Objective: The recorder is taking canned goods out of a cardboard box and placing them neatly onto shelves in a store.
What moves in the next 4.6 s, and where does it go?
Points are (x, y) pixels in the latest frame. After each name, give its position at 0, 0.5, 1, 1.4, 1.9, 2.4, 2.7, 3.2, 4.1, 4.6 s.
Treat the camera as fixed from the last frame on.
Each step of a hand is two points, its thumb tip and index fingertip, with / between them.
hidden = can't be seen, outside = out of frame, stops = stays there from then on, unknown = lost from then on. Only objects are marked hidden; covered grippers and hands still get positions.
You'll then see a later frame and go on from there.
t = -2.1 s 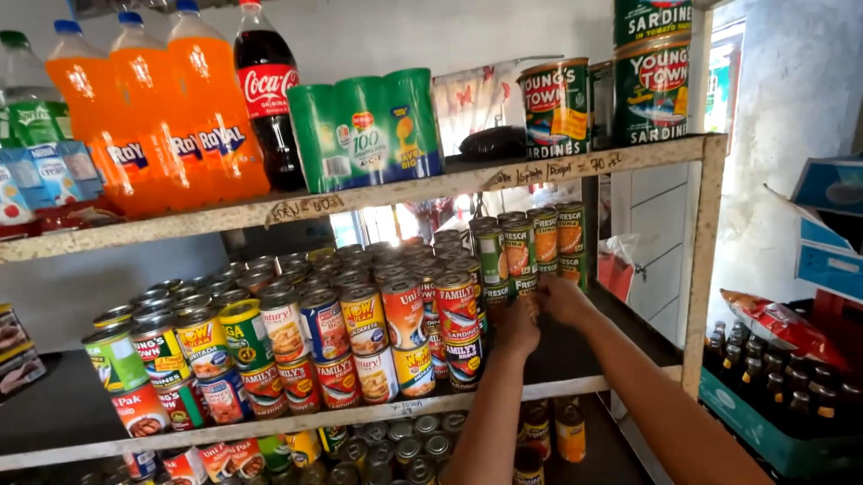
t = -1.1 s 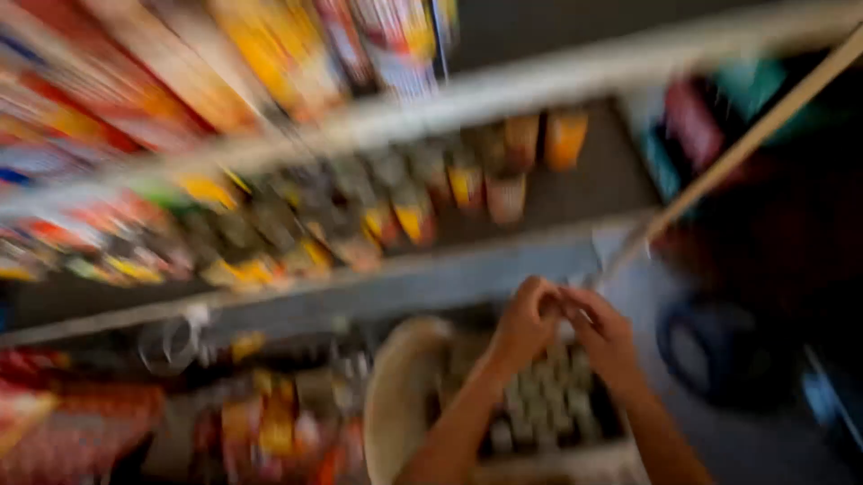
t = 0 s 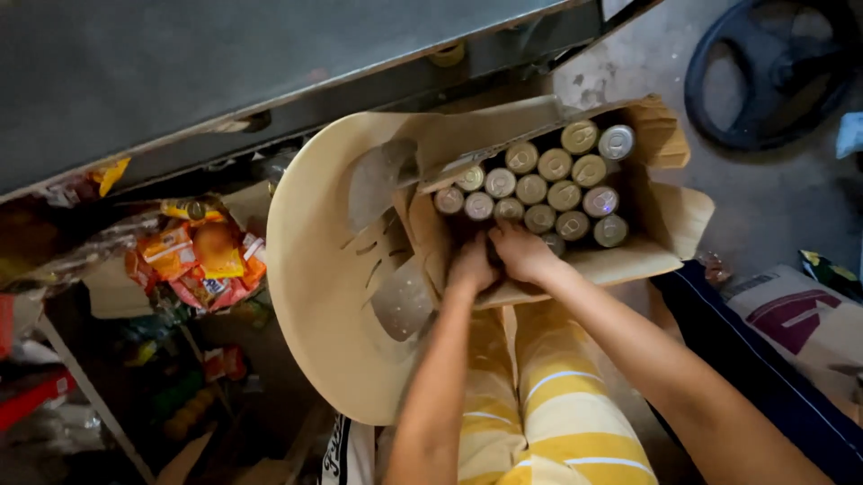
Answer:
green Fresca tuna can: (494, 251) (763, 480) hidden hidden hidden hidden hidden hidden hidden hidden
left hand: (500, 264)/(488, 235) (628, 330)/(620, 248) unknown
right hand: (507, 255)/(492, 233) (594, 355)/(594, 280) unknown

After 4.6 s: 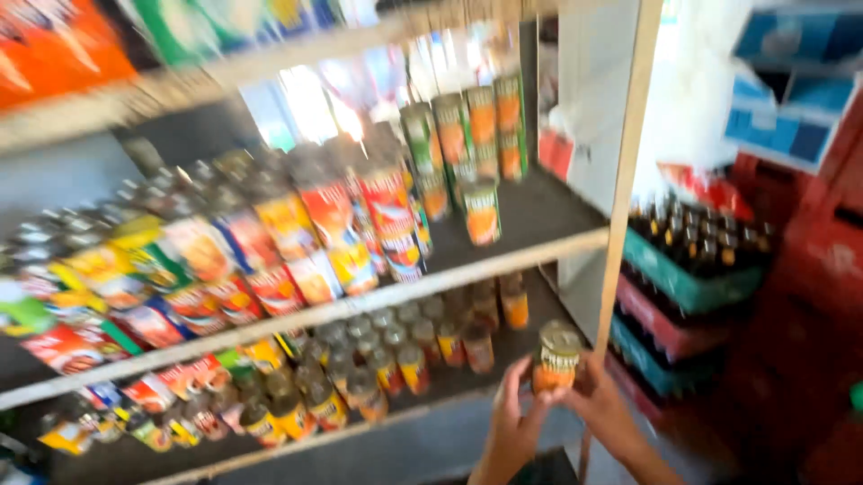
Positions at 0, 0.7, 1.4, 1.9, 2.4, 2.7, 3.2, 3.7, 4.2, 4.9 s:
green Fresca tuna can: (481, 213) (481, 213) (502, 197) (491, 186) (502, 181) stops
green Fresca tuna can: (557, 358) (467, 165) (496, 146) (486, 134) (495, 126) stops
green Fresca tuna can: hidden hidden hidden hidden hidden hidden hidden outside outside (538, 292)
left hand: (546, 392)/(530, 360) (468, 206)/(443, 178) (509, 221)/(493, 191) (512, 224)/(508, 209) (536, 311)/(538, 278) (536, 433)/(538, 409) outside outside outside (552, 321)/(516, 282)
right hand: (554, 391)/(559, 353) (470, 191)/(471, 175) (507, 201)/(510, 178) (502, 189)/(507, 177) (539, 285)/(538, 267) (546, 432)/(544, 416) outside outside outside (552, 309)/(558, 276)

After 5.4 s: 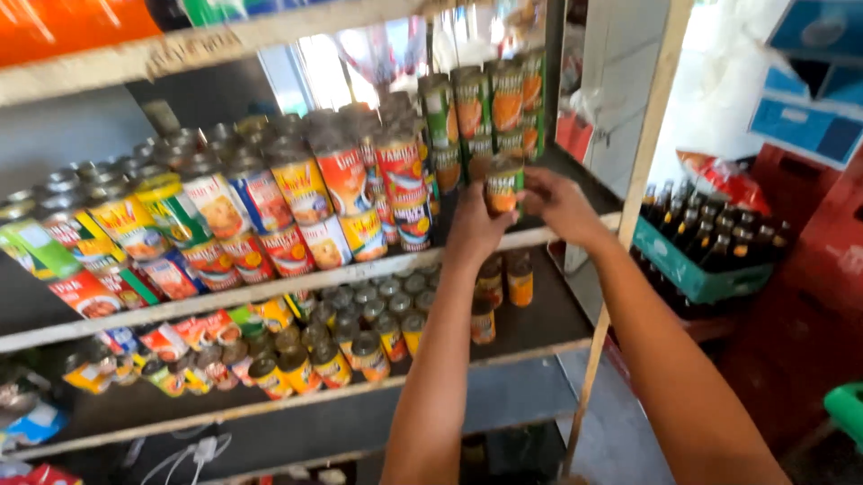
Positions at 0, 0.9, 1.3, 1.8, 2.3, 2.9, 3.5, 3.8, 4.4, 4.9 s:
green Fresca tuna can: hidden hidden hidden outside (499, 471) (496, 301) (500, 124) (501, 126) (504, 115) (503, 139)
left hand: (515, 215)/(487, 185) (513, 370)/(512, 349) outside/(503, 475) outside outside/(501, 484) (507, 338)/(489, 305) (502, 152)/(480, 118) (501, 161)/(491, 140) (502, 183)/(486, 153) (500, 211)/(486, 190)
right hand: (520, 198)/(517, 173) (517, 379)/(512, 358) outside/(506, 474) outside outside/(504, 466) (514, 333)/(509, 308) (513, 154)/(516, 121) (515, 165)/(519, 139) (519, 175)/(529, 149) (511, 210)/(520, 181)

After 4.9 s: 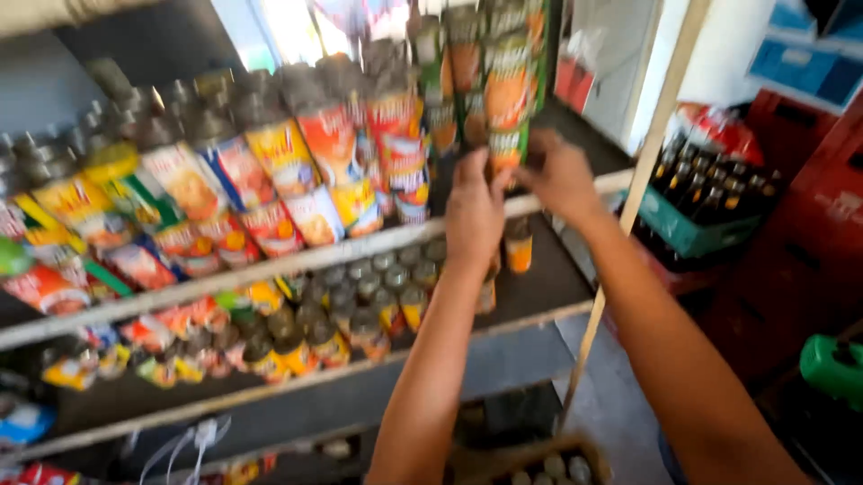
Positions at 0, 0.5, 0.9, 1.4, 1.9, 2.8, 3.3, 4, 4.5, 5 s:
green Fresca tuna can: (506, 156) (518, 98) (527, 92) (521, 90) (506, 37) stops
green Fresca tuna can: (508, 84) (517, 43) (526, 38) (523, 28) outside stops
green Fresca tuna can: hidden hidden hidden hidden hidden hidden (500, 432) (491, 408) (507, 257) (454, 111)
left hand: (505, 170)/(488, 146) (515, 126)/(510, 103) (526, 147)/(523, 119) (520, 135)/(521, 125) (527, 215)/(503, 169) (499, 425)/(495, 410) (497, 463)/(492, 442) (503, 428)/(490, 409) (510, 288)/(483, 249) (467, 135)/(438, 113)
right hand: (514, 167)/(524, 133) (522, 108)/(535, 96) (527, 105)/(535, 102) (525, 103)/(538, 86) (512, 169)/(509, 148) (510, 428)/(503, 411) (504, 442)/(503, 417) (495, 425)/(501, 401) (524, 284)/(525, 259) (474, 131)/(474, 102)

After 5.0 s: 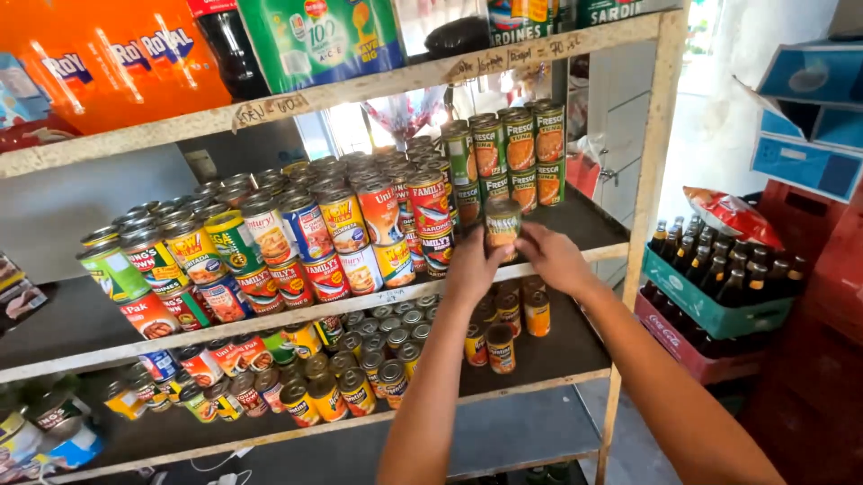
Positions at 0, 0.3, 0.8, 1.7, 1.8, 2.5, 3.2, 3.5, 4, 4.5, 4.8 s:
green Fresca tuna can: (503, 226) (499, 230) (495, 228) hidden hidden hidden (512, 200) (512, 200) (512, 200) (510, 216) (504, 205)
green Fresca tuna can: outside outside outside outside outside outside (557, 382) (556, 247) (496, 159) (497, 157) (501, 153)
left hand: (512, 244)/(489, 226) (513, 252)/(483, 232) (508, 252)/(475, 225) (520, 483)/(520, 469) outside outside (552, 404)/(545, 370) (556, 286)/(528, 247) (505, 189)/(476, 161) (507, 197)/(480, 174) (514, 215)/(485, 194)
right hand: (519, 240)/(518, 218) (519, 252)/(522, 225) (518, 253)/(529, 218) outside/(528, 469) outside/(527, 481) outside (579, 393)/(567, 378) (578, 277)/(574, 257) (518, 189)/(516, 159) (521, 204)/(521, 182) (519, 226)/(518, 203)

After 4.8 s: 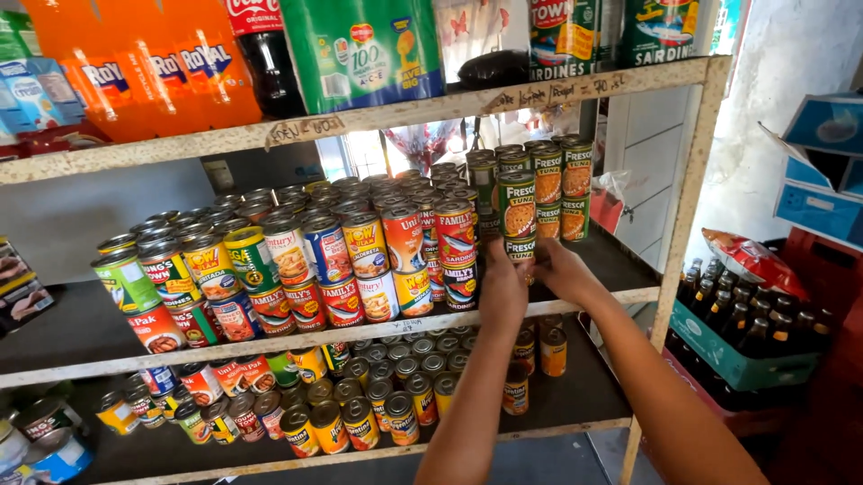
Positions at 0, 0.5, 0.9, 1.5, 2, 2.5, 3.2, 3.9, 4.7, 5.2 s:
green Fresca tuna can: (520, 257) (499, 247) (493, 240) stops
green Fresca tuna can: (518, 205) (496, 200) (490, 193) hidden hidden hidden hidden hidden (488, 175) (488, 175)
green Fresca tuna can: hidden hidden hidden hidden hidden outside outside (555, 432) (544, 244) (544, 241)
left hand: (527, 262)/(501, 240) (514, 274)/(493, 244) (513, 264)/(492, 238) (541, 383)/(540, 354) outside outside outside (562, 476)/(537, 434) (548, 274)/(518, 234) (543, 262)/(532, 222)
right hand: (530, 270)/(531, 248) (510, 256)/(514, 237) (513, 255)/(508, 238) (554, 391)/(548, 371) outside outside outside (562, 457)/(559, 435) (558, 266)/(555, 242) (569, 272)/(573, 249)

